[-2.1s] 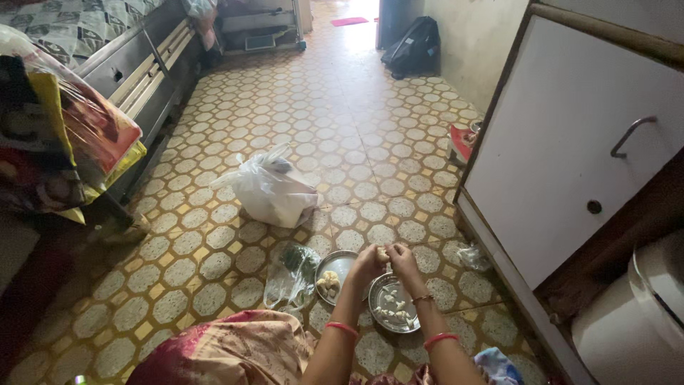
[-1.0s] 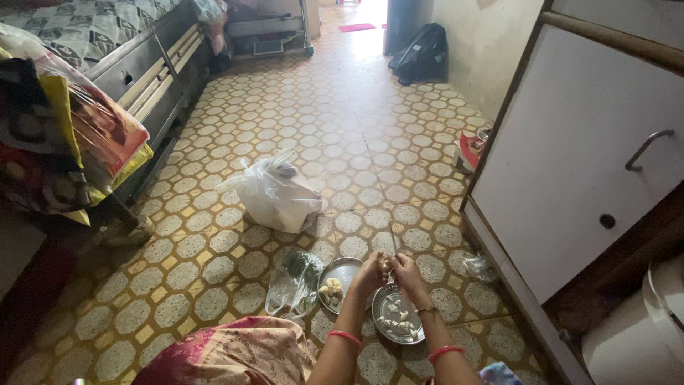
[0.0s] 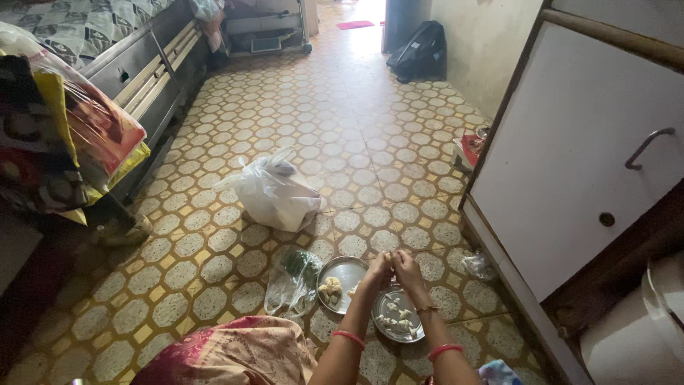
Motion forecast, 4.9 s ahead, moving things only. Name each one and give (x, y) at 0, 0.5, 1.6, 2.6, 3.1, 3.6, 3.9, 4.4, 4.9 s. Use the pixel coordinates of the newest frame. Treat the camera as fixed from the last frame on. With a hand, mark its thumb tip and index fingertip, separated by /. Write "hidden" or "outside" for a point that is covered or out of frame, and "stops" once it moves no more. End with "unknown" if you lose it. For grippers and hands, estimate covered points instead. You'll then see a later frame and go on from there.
knife with pink handle: (403, 257) (409, 249) (413, 257) (408, 262) (405, 254) (407, 245) (414, 250) (408, 269) (419, 280)
left hand: (383, 247)/(390, 265) (389, 248)/(402, 251) (397, 248)/(397, 258) (394, 244)/(393, 258) (387, 244)/(394, 254) (384, 246)/(390, 251) (388, 249)/(395, 248) (391, 252)/(401, 260) (384, 257)/(386, 260)
right hand: (392, 251)/(392, 258) (403, 249)/(397, 260) (407, 247)/(405, 258) (400, 245)/(397, 257) (398, 248)/(397, 253) (401, 246)/(398, 252) (409, 241)/(405, 252) (397, 252)/(393, 262) (403, 272)/(401, 271)

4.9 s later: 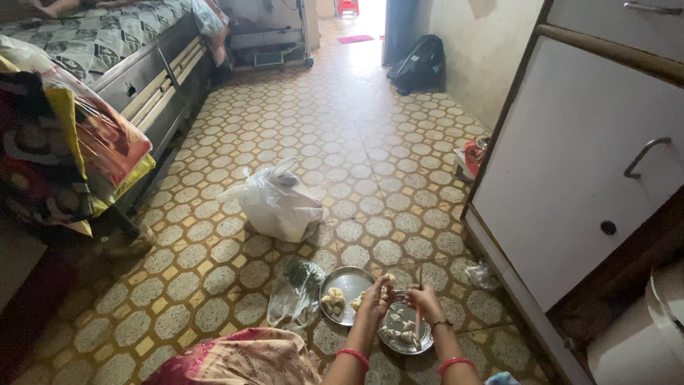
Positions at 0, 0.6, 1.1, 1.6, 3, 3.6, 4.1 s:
knife with pink handle: (420, 293) (412, 280) (395, 270) (396, 269) (401, 285) (405, 284) (403, 293)
cauliflower floret: (389, 280) (387, 273) (389, 277) (390, 274) (394, 284) (397, 286) (396, 293)
left hand: (385, 270)/(387, 274) (387, 269)/(388, 269) (390, 272)/(394, 277) (392, 267)/(398, 271) (393, 279)/(399, 280) (396, 282)/(401, 280) (398, 284)/(402, 286)
right hand: (404, 286)/(402, 285) (402, 269)/(397, 287) (399, 267)/(388, 279) (397, 269)/(385, 271) (404, 272)/(407, 294) (398, 279)/(402, 287) (399, 283)/(395, 299)

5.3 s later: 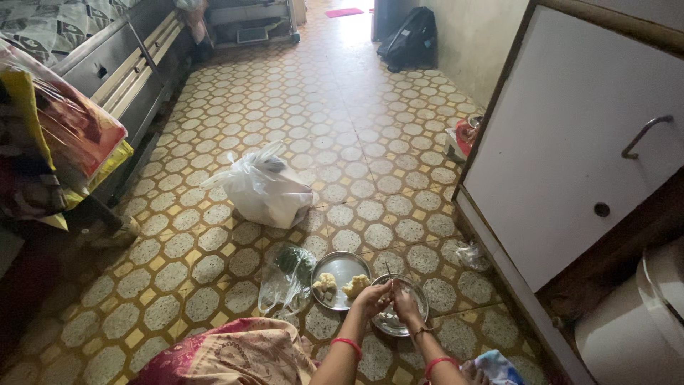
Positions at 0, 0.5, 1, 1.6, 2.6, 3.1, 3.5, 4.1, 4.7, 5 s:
knife with pink handle: (393, 284) (393, 286) (395, 291) (396, 284) (401, 293) (405, 293) (395, 282) (392, 290) (398, 283) (397, 281)
left hand: (392, 275)/(396, 285) (401, 276)/(400, 291) (397, 279)/(396, 285) (398, 278)/(404, 285) (394, 289)/(395, 283) (390, 279)/(393, 281) (390, 275)/(394, 276) (390, 277)/(396, 279) (395, 275)/(398, 281) (396, 276)/(399, 282)
right hand: (394, 274)/(389, 301) (395, 276)/(390, 290) (397, 276)/(393, 301) (397, 277)/(391, 300) (403, 276)/(400, 299) (408, 272)/(404, 297) (391, 276)/(389, 289) (389, 278)/(388, 295) (391, 277)/(393, 287) (393, 277)/(392, 288)

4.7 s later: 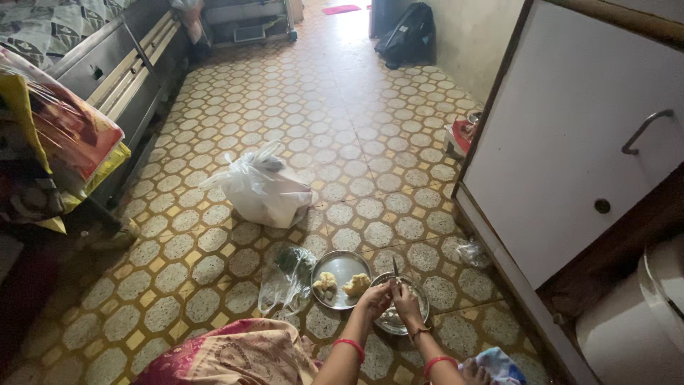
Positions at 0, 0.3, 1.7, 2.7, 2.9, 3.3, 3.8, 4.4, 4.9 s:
right hand: (391, 277)/(394, 287) (394, 277)/(392, 287) (390, 283)/(390, 291) (396, 281)/(392, 300) (397, 280)/(393, 299) (407, 280)/(405, 289) (398, 280)/(396, 289) (395, 287)/(393, 290) (398, 281)/(395, 302)

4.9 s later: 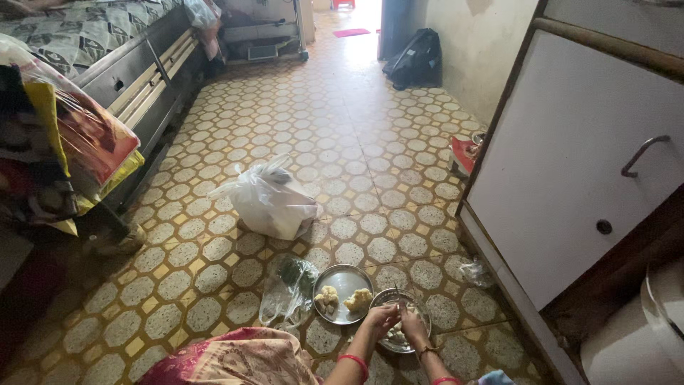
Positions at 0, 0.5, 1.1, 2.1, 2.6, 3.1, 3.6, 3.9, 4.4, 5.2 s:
right hand: (400, 295)/(397, 317) (401, 292)/(399, 309) (406, 293)/(406, 304) (394, 302)/(401, 310) (404, 300)/(403, 307) (396, 299)/(393, 304) (398, 304)/(395, 322) (402, 308)/(402, 308) (399, 296)/(392, 318) (406, 291)/(403, 316)

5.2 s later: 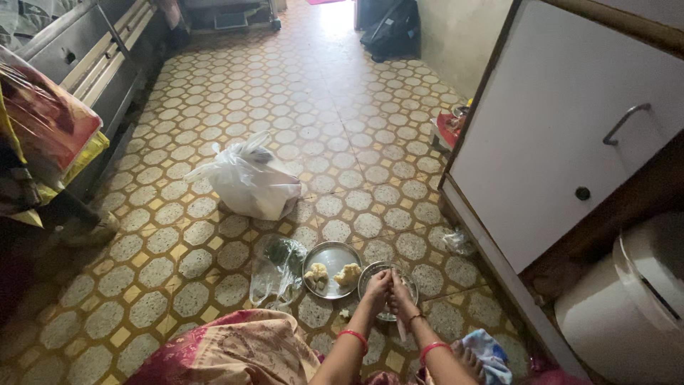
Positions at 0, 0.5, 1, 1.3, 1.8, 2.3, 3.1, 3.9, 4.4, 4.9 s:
knife with pink handle: (394, 283) (408, 272) (409, 281) (406, 279) (408, 278) (393, 269) (390, 281) (398, 272) (392, 265) (387, 242)
small cauliflower bit: hidden hidden hidden (392, 289) (387, 280) (388, 269) (385, 272) hidden hidden hidden
small cauliflower floret: hidden hidden hidden hidden hidden hidden hidden (307, 274) (309, 272) (381, 245)
left hand: (395, 264)/(400, 269) (370, 260)/(385, 264) (379, 285)/(375, 289) (397, 297)/(399, 296) (396, 283)/(395, 278) (388, 264)/(390, 260) (391, 259)/(400, 260) (325, 261)/(325, 253) (314, 271)/(307, 270) (375, 241)/(381, 241)
right hand: (395, 265)/(392, 289) (407, 260)/(407, 282) (407, 267)/(408, 294) (404, 268)/(410, 289) (406, 270)/(408, 289) (393, 267)/(389, 276) (388, 263)/(390, 283) (393, 273)/(402, 277) (391, 270)/(396, 268) (383, 243)/(386, 246)

